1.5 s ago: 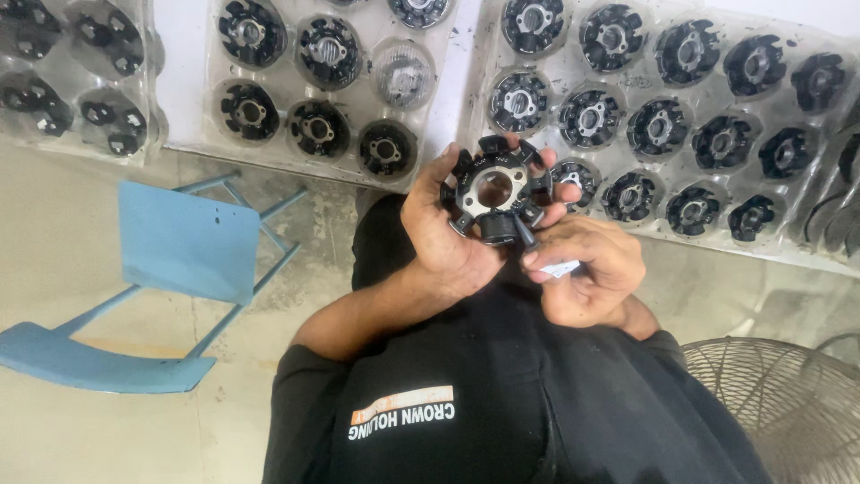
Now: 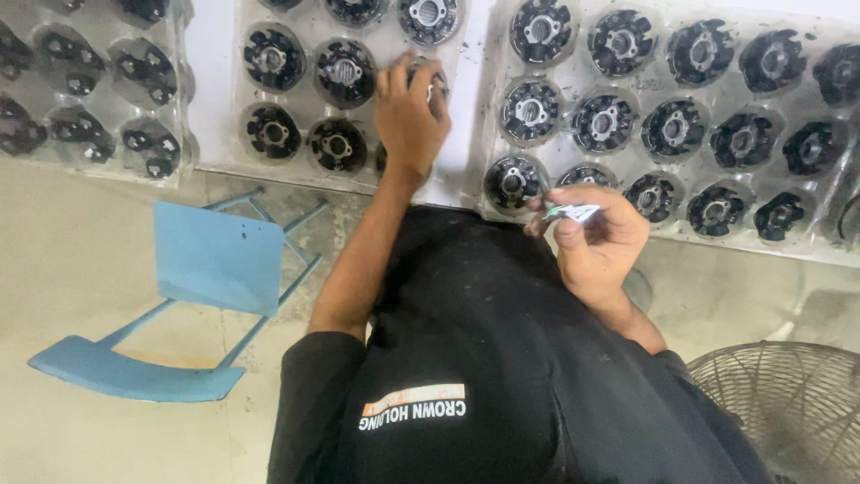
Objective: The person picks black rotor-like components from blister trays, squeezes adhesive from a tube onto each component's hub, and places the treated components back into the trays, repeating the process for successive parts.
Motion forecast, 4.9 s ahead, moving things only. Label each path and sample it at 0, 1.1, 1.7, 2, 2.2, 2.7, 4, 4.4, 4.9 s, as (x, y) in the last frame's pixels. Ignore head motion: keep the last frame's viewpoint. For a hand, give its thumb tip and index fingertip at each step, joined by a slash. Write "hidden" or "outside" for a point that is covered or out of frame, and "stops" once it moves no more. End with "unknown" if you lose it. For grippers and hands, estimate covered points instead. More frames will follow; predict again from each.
adhesive tube with nozzle: (570, 212) (45, 85) outside outside outside (25, 42) outside outside outside
black rotor component: (426, 83) (346, 74) stops
black rotor component: outside outside outside outside outside outside (139, 104) (119, 160) (69, 179)
left hand: (440, 86)/(437, 70) (15, 91)/(23, 87) outside outside outside outside outside outside outside
right hand: (561, 218)/(558, 196) (69, 98)/(76, 61) outside outside outside (12, 45)/(31, 43) outside outside outside

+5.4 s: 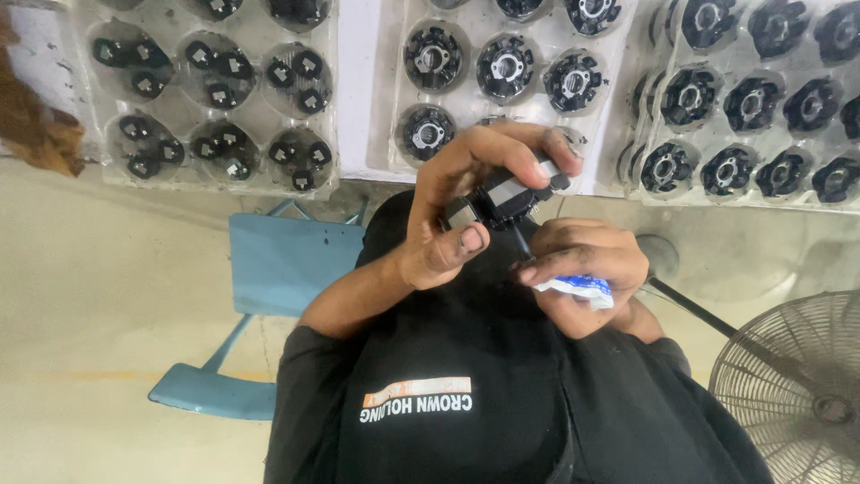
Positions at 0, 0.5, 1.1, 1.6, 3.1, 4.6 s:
adhesive tube with nozzle: (570, 284) (569, 290) (541, 257) (550, 219) (755, 91) (678, 190)
black rotor component: (504, 199) (487, 190) (480, 185) (482, 173) outside outside
left hand: (473, 237)/(529, 180) (413, 156)/(484, 135) (404, 137)/(471, 127) (416, 103)/(478, 97) unknown
right hand: (540, 275)/(528, 272) (537, 278)/(530, 275) (520, 253)/(507, 250) (523, 216)/(515, 218) (735, 89)/(740, 75) (655, 181)/(642, 175)

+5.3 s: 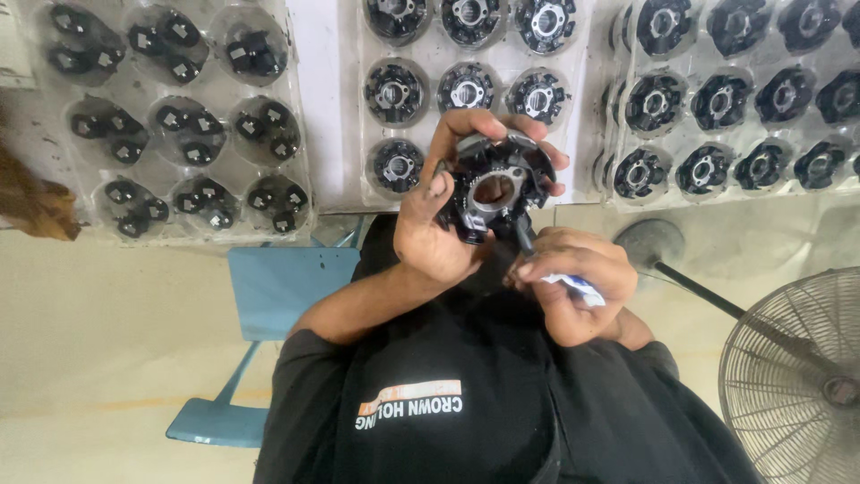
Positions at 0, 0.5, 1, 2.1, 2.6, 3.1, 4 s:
adhesive tube with nozzle: (567, 282) (588, 274) (571, 270) (620, 211) (663, 129) (545, 132) (471, 222)
black rotor component: (494, 188) (505, 192) (496, 191) outside hidden hidden hidden
left hand: (439, 180)/(496, 148) (457, 154)/(517, 148) (456, 155)/(512, 155) outside unknown
right hand: (541, 266)/(531, 272) (561, 261)/(548, 268) (537, 249)/(530, 259) (608, 213)/(599, 191) (698, 134)/(670, 104) (544, 148)/(559, 134) (479, 216)/(488, 215)

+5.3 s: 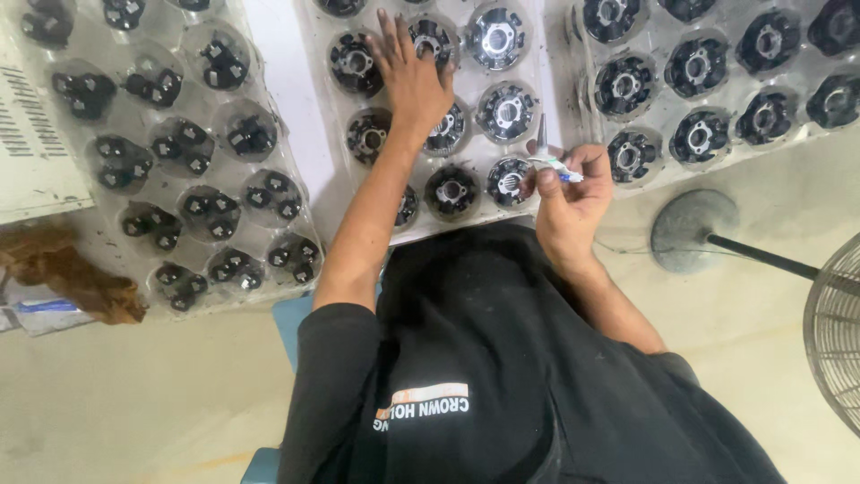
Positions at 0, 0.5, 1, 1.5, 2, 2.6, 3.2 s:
adhesive tube with nozzle: (554, 165) (597, 159) (552, 234) (542, 263) (536, 290) (543, 306) (532, 291)
black rotor component: (429, 46) (444, 119) (476, 201) (483, 223) (485, 232) (469, 222) (477, 221)
left hand: (449, 63)/(428, 51) (469, 131)/(440, 59) (448, 223)/(481, 150) (442, 265)/(477, 199) (431, 282)/(466, 216) (379, 237)/(428, 192) (407, 211)/(454, 189)
right hand: (546, 171)/(570, 166) (574, 161)/(584, 144) (528, 233)/(519, 235) (521, 261)/(510, 267) (519, 283)/(504, 291) (516, 287)/(504, 290) (502, 285)/(495, 293)

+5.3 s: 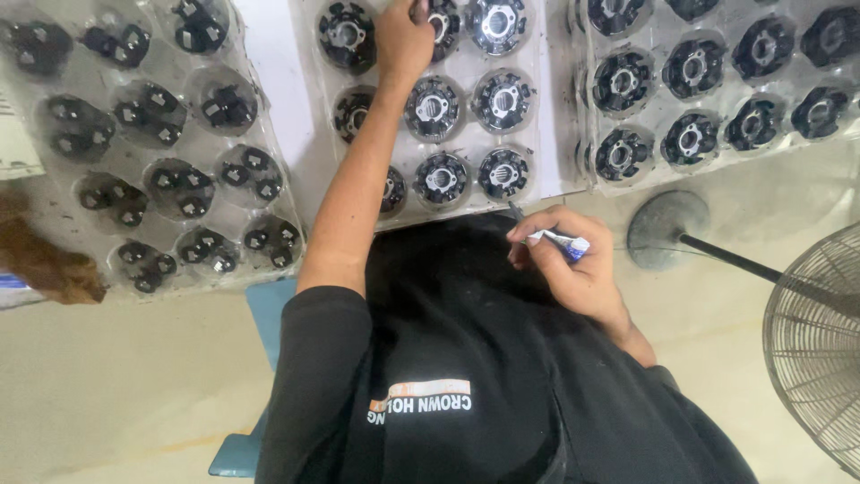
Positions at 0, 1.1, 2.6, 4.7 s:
adhesive tube with nozzle: (559, 242) (473, 236) (640, 53) outside
black rotor component: (433, 27) (426, 9) stops
left hand: outside (377, 176)/(392, 139) (361, 77)/(409, 31) outside
right hand: (538, 238)/(521, 238) (453, 231)/(446, 215) (613, 66)/(606, 37) unknown

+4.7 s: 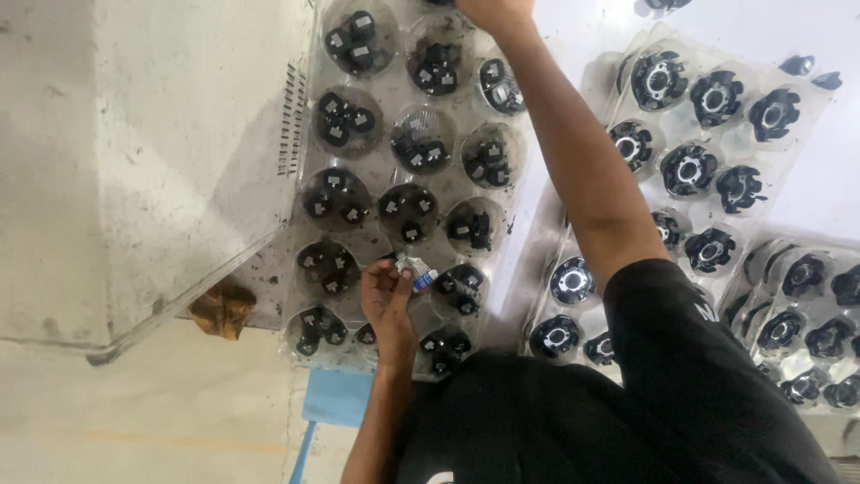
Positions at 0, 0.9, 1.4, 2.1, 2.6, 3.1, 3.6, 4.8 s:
adhesive tube with nozzle: (414, 273) (415, 248) (422, 251) (457, 297) (498, 471) (222, 471) (281, 375) hidden
left hand: (405, 273)/(391, 263) (407, 250)/(392, 242) (414, 253)/(400, 245) (455, 289)/(448, 281) (499, 472)/(494, 462) (216, 478)/(199, 477) (274, 367)/(273, 358) (287, 360)/(282, 348)

